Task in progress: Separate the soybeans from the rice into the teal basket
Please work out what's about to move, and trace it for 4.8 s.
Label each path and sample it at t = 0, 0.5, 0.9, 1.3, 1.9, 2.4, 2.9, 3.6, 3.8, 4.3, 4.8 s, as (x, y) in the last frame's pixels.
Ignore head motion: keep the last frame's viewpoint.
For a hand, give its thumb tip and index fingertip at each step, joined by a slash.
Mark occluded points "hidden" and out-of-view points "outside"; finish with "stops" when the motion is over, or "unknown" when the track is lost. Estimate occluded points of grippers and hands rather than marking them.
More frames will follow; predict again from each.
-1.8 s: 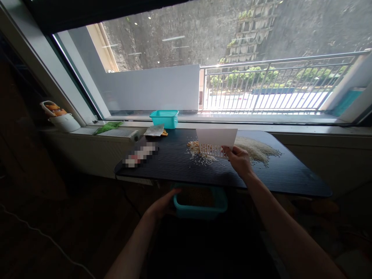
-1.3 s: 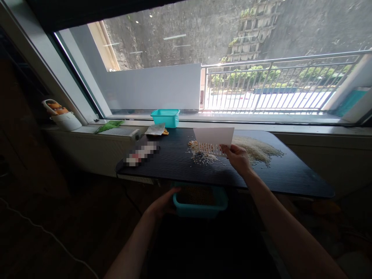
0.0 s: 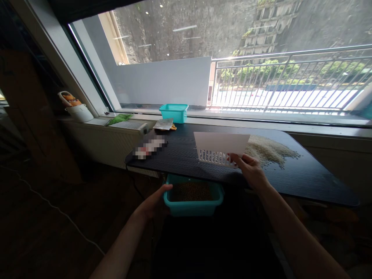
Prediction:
white slotted plastic scraper: (220, 147) (220, 145) (220, 146) (207, 154) (227, 147) (242, 142) (238, 143) (234, 141) (227, 140) (236, 146) (234, 147)
teal plastic basket: (193, 198) (197, 197) (199, 196) (200, 196) (195, 197) (206, 197) stops
left hand: (172, 184)/(178, 189) (176, 184)/(182, 188) (178, 183)/(185, 186) (178, 183)/(184, 187) (175, 183)/(181, 189) (186, 181)/(189, 185) stops
right hand: (231, 154)/(228, 157) (230, 152)/(228, 157) (230, 152)/(228, 157) (218, 160)/(215, 161) (236, 158)/(233, 159) (246, 151)/(244, 153) (244, 151)/(241, 153) (241, 146)/(239, 151) (236, 145)/(234, 149) (246, 150)/(245, 155) (245, 153)/(243, 156)

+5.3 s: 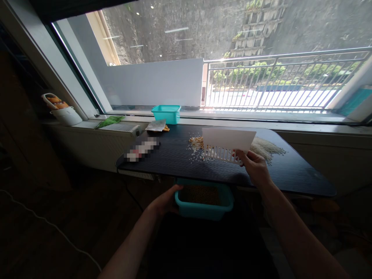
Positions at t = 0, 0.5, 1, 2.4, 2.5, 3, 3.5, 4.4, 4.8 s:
white slotted plastic scraper: (227, 145) (224, 145) (204, 155) (244, 148) (249, 146) (253, 136) (242, 137) (239, 141) (242, 150)
left hand: (182, 186)/(187, 190) (180, 186)/(186, 188) (175, 184)/(181, 189) (180, 182)/(185, 187) (181, 182)/(185, 187) (181, 182)/(186, 186) (182, 182)/(186, 187) (189, 182)/(194, 187) (190, 183)/(195, 188)
right hand: (236, 150)/(234, 154) (233, 151)/(232, 155) (214, 162)/(211, 162) (243, 159)/(242, 163) (249, 157)/(247, 162) (251, 147)/(249, 152) (243, 147)/(242, 152) (245, 152)/(243, 153) (248, 161)/(245, 161)

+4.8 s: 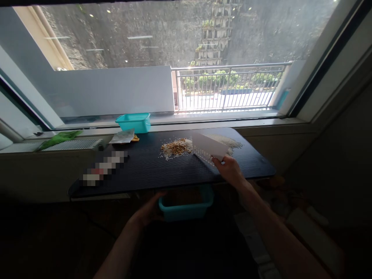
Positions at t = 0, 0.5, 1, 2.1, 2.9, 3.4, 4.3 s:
white slotted plastic scraper: (208, 149) (208, 143) (204, 142) (203, 145) (209, 161) (216, 172) (167, 169)
teal plastic basket: (186, 205) (187, 203) (185, 203) (184, 203) (185, 203) (187, 203) (158, 208)
left hand: (166, 191)/(172, 195) (165, 191)/(171, 195) (163, 192)/(170, 194) (163, 191)/(169, 194) (163, 190)/(170, 194) (164, 191)/(170, 194) (131, 200)/(141, 206)
right hand: (214, 158)/(212, 158) (212, 152)/(212, 155) (209, 150)/(210, 153) (208, 153)/(211, 156) (218, 170)/(217, 169) (224, 184)/(223, 182) (175, 177)/(175, 176)

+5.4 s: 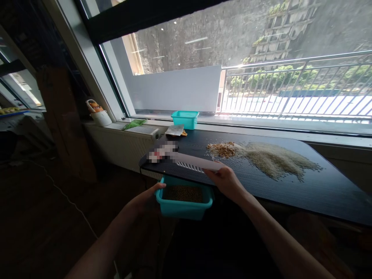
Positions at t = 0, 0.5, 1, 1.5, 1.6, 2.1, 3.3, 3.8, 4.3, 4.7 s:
white slotted plastic scraper: (194, 163) (180, 179) (250, 152) (246, 155) (245, 154) (243, 154) (241, 152) (249, 156) (240, 154) (245, 158)
teal plastic basket: (184, 200) (175, 199) (223, 208) (222, 210) stops
left hand: (166, 184)/(171, 191) (156, 184)/(163, 191) (201, 188)/(205, 193) (202, 189)/(205, 193) stops
right hand: (205, 170)/(204, 173) (197, 180)/(192, 183) (260, 160)/(260, 164) (257, 161)/(258, 166) (256, 161)/(257, 166) (255, 161)/(255, 165) (252, 161)/(252, 164) (258, 166)/(258, 168) (252, 163)/(252, 164) (256, 166)/(256, 168)

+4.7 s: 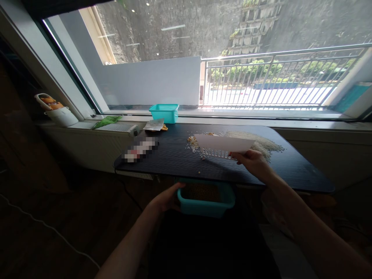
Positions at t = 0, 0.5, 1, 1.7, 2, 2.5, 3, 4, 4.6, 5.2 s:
white slotted plastic scraper: (222, 146) (217, 157) (202, 162) (224, 143) (220, 142) (221, 148) (233, 150) (220, 150) (216, 152) (205, 167)
teal plastic basket: (206, 199) (205, 199) (190, 198) (203, 199) (204, 198) (203, 198) (207, 199) (206, 198) (205, 198) (198, 196)
left hand: (185, 183)/(189, 188) (184, 184)/(189, 187) (169, 185)/(175, 191) (183, 184)/(187, 188) (183, 184)/(187, 188) (183, 184)/(187, 187) (186, 183)/(190, 188) (185, 184)/(189, 187) (185, 183)/(189, 188) (177, 181)/(183, 186)
right hand: (231, 153)/(232, 155) (226, 163)/(224, 163) (213, 169)/(211, 171) (231, 149)/(231, 152) (228, 149)/(228, 153) (230, 155)/(230, 158) (241, 157)/(242, 160) (231, 158)/(231, 160) (226, 159)/(225, 161) (218, 170)/(217, 173)

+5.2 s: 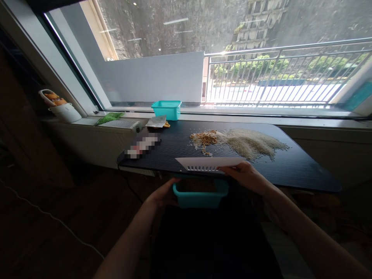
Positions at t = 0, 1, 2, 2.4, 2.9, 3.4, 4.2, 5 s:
white slotted plastic scraper: (208, 164) (224, 148) (213, 164) (229, 146) (224, 145) (222, 147) (219, 154) (221, 144)
right hand: (221, 168)/(220, 171) (235, 157)/(234, 158) (228, 170)/(225, 171) (237, 154)/(237, 157) (233, 154)/(232, 155) (231, 155)/(231, 157) (228, 162)/(226, 162) (230, 152)/(230, 155)

